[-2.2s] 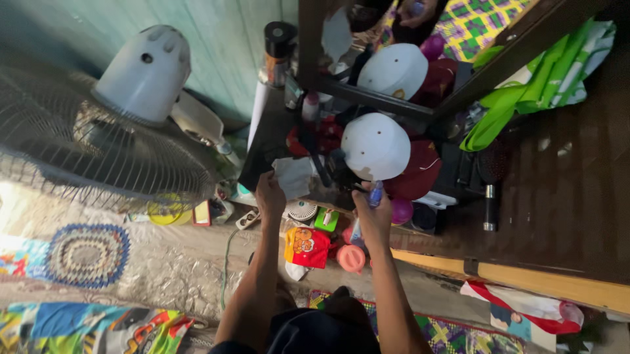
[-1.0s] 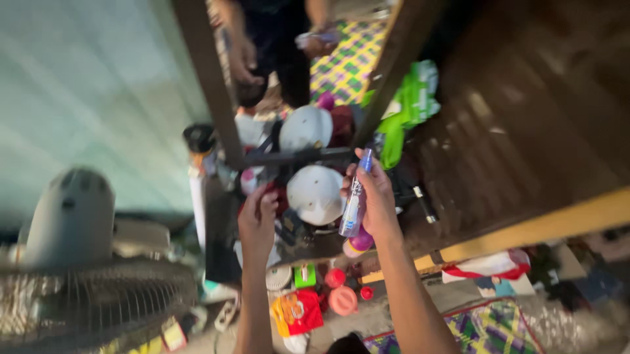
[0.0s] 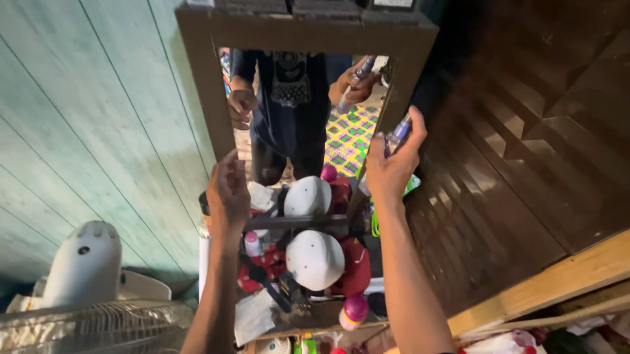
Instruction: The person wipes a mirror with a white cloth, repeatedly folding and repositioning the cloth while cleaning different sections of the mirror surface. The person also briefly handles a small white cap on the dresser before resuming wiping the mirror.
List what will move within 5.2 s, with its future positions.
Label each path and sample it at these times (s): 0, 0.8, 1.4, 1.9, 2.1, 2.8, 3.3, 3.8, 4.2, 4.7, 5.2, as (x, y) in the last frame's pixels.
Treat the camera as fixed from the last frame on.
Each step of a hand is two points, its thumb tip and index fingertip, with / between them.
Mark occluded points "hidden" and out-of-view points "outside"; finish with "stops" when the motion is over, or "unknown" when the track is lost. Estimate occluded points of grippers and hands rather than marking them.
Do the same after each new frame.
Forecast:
small purple spray bottle: (388, 152) (290, 142) (338, 141) (394, 172) (372, 193) (284, 189) (328, 213) (373, 216) (321, 225) (360, 166) (355, 102)
left hand: (241, 164)/(236, 153) (201, 166)/(200, 153) (218, 179)/(213, 167) (231, 183)/(229, 171) (239, 188)/(236, 175) (218, 199)/(217, 188) (240, 211)/(239, 202) (275, 219)/(273, 211) (251, 231)/(250, 223) (245, 208)/(242, 196) (257, 139)/(254, 123)
right hand: (381, 136)/(413, 107) (282, 145)/(294, 115) (330, 143)/(345, 116) (385, 172)/(402, 144) (365, 194)/(377, 168) (277, 192)/(282, 166) (325, 220)/(326, 195) (365, 224)/(376, 201) (316, 231)/(322, 207) (354, 157)/(377, 133) (343, 107)/(362, 68)

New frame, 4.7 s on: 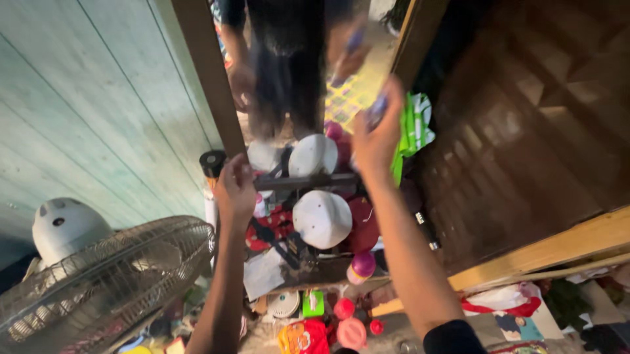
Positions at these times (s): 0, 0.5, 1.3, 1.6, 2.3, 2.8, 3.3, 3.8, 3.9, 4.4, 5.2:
small purple spray bottle: (372, 120) (369, 39) (351, 115) (363, 140) (292, 226) (248, 217) (225, 217) (235, 211) stops
white cloth: (264, 272) (264, 272) (264, 272) (264, 272) (259, 259) (239, 245) (226, 253) (261, 232) (279, 228) (323, 202) (366, 56)
left hand: (246, 170)/(242, 157) (253, 92)/(249, 73) (246, 129)/(240, 111) (262, 182)/(258, 169) (260, 268)/(236, 270) (242, 260)/(233, 264) (226, 266)/(218, 264) (257, 247)/(249, 235) (274, 238)/(264, 223) (306, 207)/(302, 204) (351, 83)/(338, 71)
right hand: (364, 109)/(391, 80) (353, 47)/outside (340, 121)/(348, 86) (351, 144)/(371, 109) (290, 224)/(292, 216) (248, 218)/(246, 207) (220, 219)/(223, 209) (275, 219)/(274, 203) (289, 220)/(290, 203) (335, 208)/(332, 202) (360, 93)/(374, 59)

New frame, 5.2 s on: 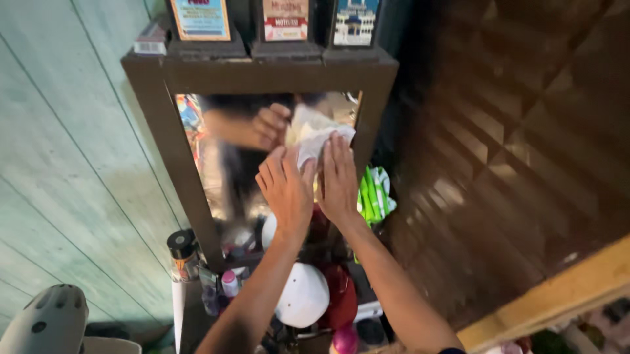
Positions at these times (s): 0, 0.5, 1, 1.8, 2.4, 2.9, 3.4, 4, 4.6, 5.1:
white cloth: (320, 141) (328, 129) (329, 93) (150, 93) (219, 111) (260, 157) (313, 131) (311, 96) (145, 115) (235, 149)
left hand: (312, 161)/(298, 152) (305, 157)/(313, 130) (314, 128)/(323, 103) (187, 124)/(190, 105) (242, 145)/(239, 127) (276, 157)/(268, 139) (294, 123)/(287, 109) (306, 130)/(304, 108) (204, 154)/(198, 145) (257, 177)/(251, 177)
right hand: (322, 168)/(330, 140) (313, 164)/(325, 136) (323, 130)/(334, 102) (218, 128)/(194, 101) (263, 134)/(247, 120) (285, 156)/(283, 135) (333, 129)/(335, 112) (325, 122)/(316, 100) (208, 143)/(190, 131) (265, 168)/(256, 161)

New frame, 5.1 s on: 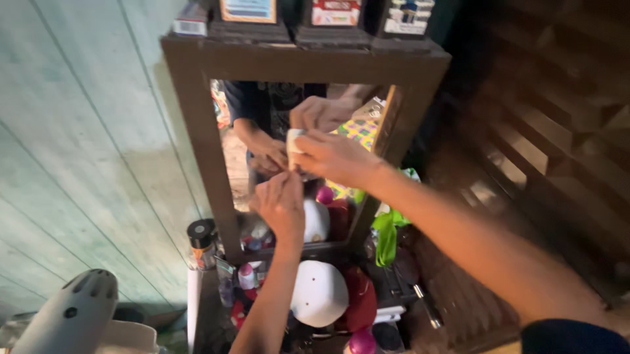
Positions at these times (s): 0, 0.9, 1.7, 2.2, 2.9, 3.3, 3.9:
white cloth: (295, 148) (389, 114) (378, 126) (283, 102) (249, 218) (251, 232) (257, 101)
left hand: (298, 176)/(292, 175) (374, 149)/(374, 139) (368, 142)/(380, 128) (259, 126)/(266, 111) (240, 238)/(240, 235) (249, 250)/(246, 249) (246, 120)/(242, 107)
right hand: (309, 168)/(300, 160) (392, 142)/(383, 122) (367, 155)/(376, 136) (291, 133)/(276, 110) (260, 237)/(252, 227) (262, 251)/(255, 242) (282, 126)/(259, 102)

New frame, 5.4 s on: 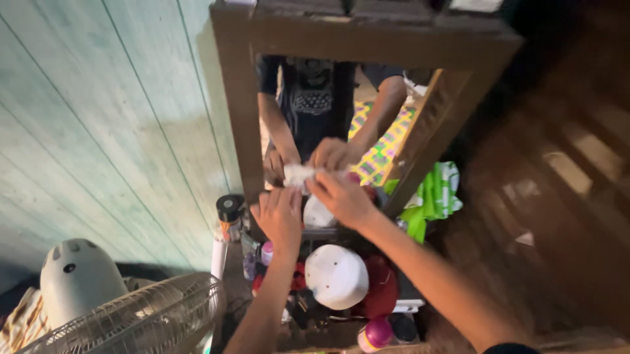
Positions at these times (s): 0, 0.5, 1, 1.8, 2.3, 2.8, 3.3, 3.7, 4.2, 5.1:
white cloth: (300, 178) (353, 79) (313, 204) (337, 166) (409, 93) (360, 208) (354, 216) (404, 126) (414, 119) (355, 214)
left hand: (298, 193)/(294, 192) (331, 97)/(331, 85) (306, 216)/(303, 216) (332, 178)/(327, 178) (390, 113)/(391, 102) (359, 216)/(357, 217) (354, 224)/(354, 226) (386, 144)/(384, 141) (397, 139)/(397, 136) (357, 223)/(357, 222)
right hand: (312, 190)/(314, 182) (366, 109)/(353, 85) (325, 215)/(320, 210) (352, 181)/(349, 174) (422, 120)/(414, 99) (378, 224)/(375, 220) (373, 230)/(369, 224) (414, 148)/(408, 134) (429, 145)/(423, 127) (373, 233)/(369, 226)

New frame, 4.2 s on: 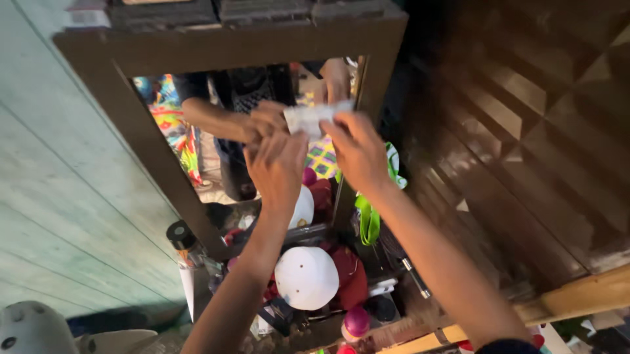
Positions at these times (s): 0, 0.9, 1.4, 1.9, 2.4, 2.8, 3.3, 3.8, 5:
white cloth: (315, 118) (299, 217) (311, 232) (327, 246) (332, 223) (336, 86) (282, 84) (150, 102) (218, 235)
left hand: (304, 141)/(302, 138) (302, 226)/(301, 224) (303, 255)/(299, 250) (309, 248)/(297, 234) (316, 229)/(297, 209) (334, 106)/(319, 106) (269, 112)/(260, 115) (151, 146)/(139, 130) (229, 254)/(225, 251)
right hand: (337, 140)/(324, 124) (322, 230)/(316, 225) (336, 235)/(340, 223) (341, 235)/(341, 218) (347, 221)/(352, 197) (352, 92)/(364, 74) (286, 116)/(272, 95) (156, 126)/(130, 114) (222, 253)/(209, 247)

